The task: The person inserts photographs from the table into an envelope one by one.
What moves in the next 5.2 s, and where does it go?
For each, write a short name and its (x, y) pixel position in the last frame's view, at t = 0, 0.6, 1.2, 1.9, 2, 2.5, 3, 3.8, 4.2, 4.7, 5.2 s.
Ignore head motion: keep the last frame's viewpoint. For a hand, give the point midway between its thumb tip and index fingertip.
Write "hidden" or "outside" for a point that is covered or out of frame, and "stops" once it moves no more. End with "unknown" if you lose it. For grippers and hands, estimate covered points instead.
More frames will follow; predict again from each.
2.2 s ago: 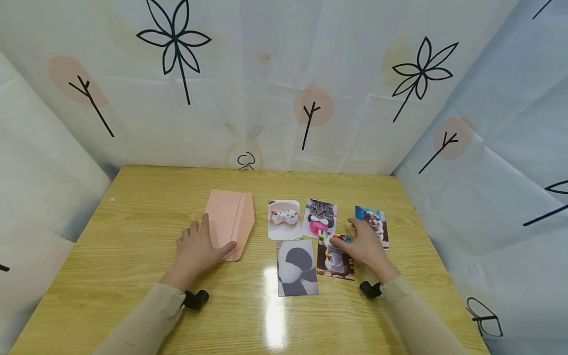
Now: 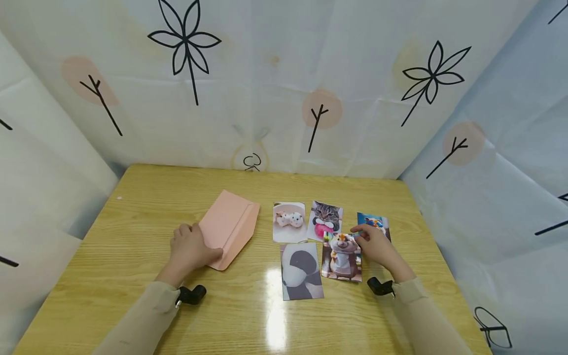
pink envelope: (229, 228) (241, 215) (248, 216) (249, 212) (249, 212) (252, 212) (253, 212) (255, 215) (251, 213) (252, 215) (247, 216)
brown photo of hamster in white outfit: (342, 257) (327, 214) (306, 201) (283, 216) (279, 219) (272, 226) (267, 226) (267, 220) (266, 218) (264, 220) hidden
left hand: (205, 241) (218, 228) (225, 227) (230, 227) (231, 227) (234, 229) (234, 228) (235, 229) (233, 231) (234, 235) (227, 234)
right hand: (353, 235) (351, 206) (332, 201) (306, 211) (302, 213) (289, 212) (281, 206) (276, 206) (275, 203) (270, 204) (300, 205)

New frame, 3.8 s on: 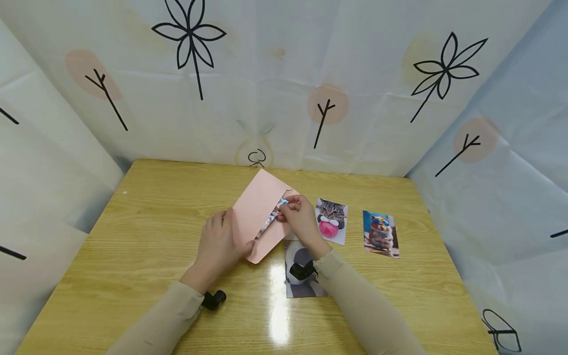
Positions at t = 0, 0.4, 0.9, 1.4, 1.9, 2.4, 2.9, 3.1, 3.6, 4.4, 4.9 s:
pink envelope: (259, 212) (256, 210) (257, 212) (252, 213) stops
blue photo of hamster in sunglasses: (381, 234) (381, 234) (381, 234) (381, 234) (381, 234) (381, 234) (367, 232) (367, 231) (369, 229) (367, 232) (369, 234)
left hand: (239, 226) (237, 228) (238, 232) (231, 231) (228, 231) stops
right hand: (281, 203) (280, 200) (274, 201) (305, 203) (351, 210) (380, 213) (385, 220) (385, 220) (384, 224) (383, 226) (379, 229)

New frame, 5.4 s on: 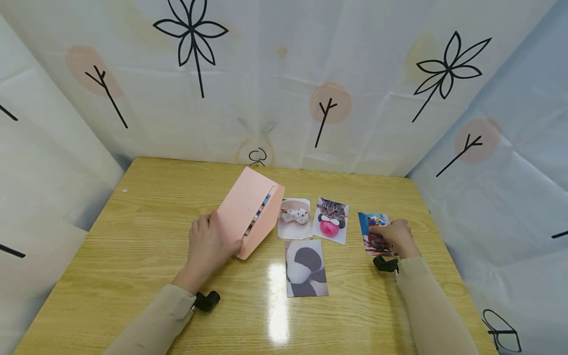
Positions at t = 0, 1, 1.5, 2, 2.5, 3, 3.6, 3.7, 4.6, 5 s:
blue photo of hamster in sunglasses: (375, 233) (369, 228) (342, 204) (309, 198) (296, 199) (283, 211) (275, 212) (273, 213) (269, 214) (266, 215)
right hand: (380, 230) (380, 215) (358, 196) (327, 194) (313, 196) (299, 205) (287, 204) (286, 204) (271, 205) (267, 208)

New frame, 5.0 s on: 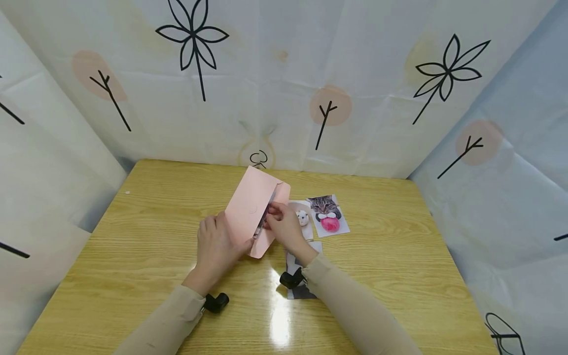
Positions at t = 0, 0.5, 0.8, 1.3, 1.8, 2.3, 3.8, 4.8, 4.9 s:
gray and white plush panda photo: (295, 270) (295, 270) (295, 270) (295, 270) (295, 270) (304, 272) (314, 218) (302, 205) (302, 206)
right hand: (267, 210) (285, 208) (303, 217) (313, 233) (313, 241) (311, 247) (343, 205) (332, 198) (330, 199)

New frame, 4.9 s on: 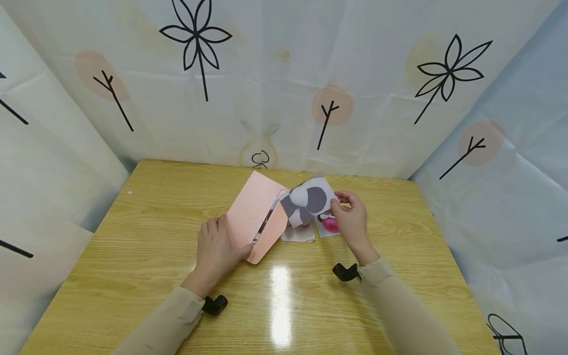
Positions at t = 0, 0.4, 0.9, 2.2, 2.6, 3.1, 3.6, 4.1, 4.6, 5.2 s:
gray and white plush panda photo: (307, 202) (307, 202) (299, 208) (276, 219) (276, 219) (273, 218) (269, 217) (269, 217) (264, 217) hidden
right hand: (332, 198) (332, 198) (324, 203) (295, 206) (292, 201) (287, 206) (282, 203) (278, 204) (267, 211) (294, 199)

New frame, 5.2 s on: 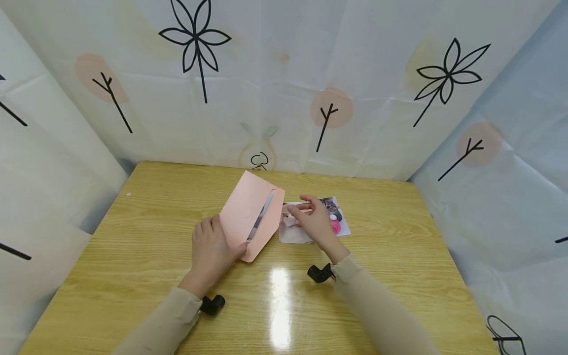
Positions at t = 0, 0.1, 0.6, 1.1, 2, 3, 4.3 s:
tabby cat photo with pink ball: (335, 216) (335, 216) (335, 216) (335, 216) (324, 218) (327, 221) (333, 194)
right hand: (293, 201) (301, 201) (326, 202) (333, 205) (333, 211) (337, 214) (352, 197)

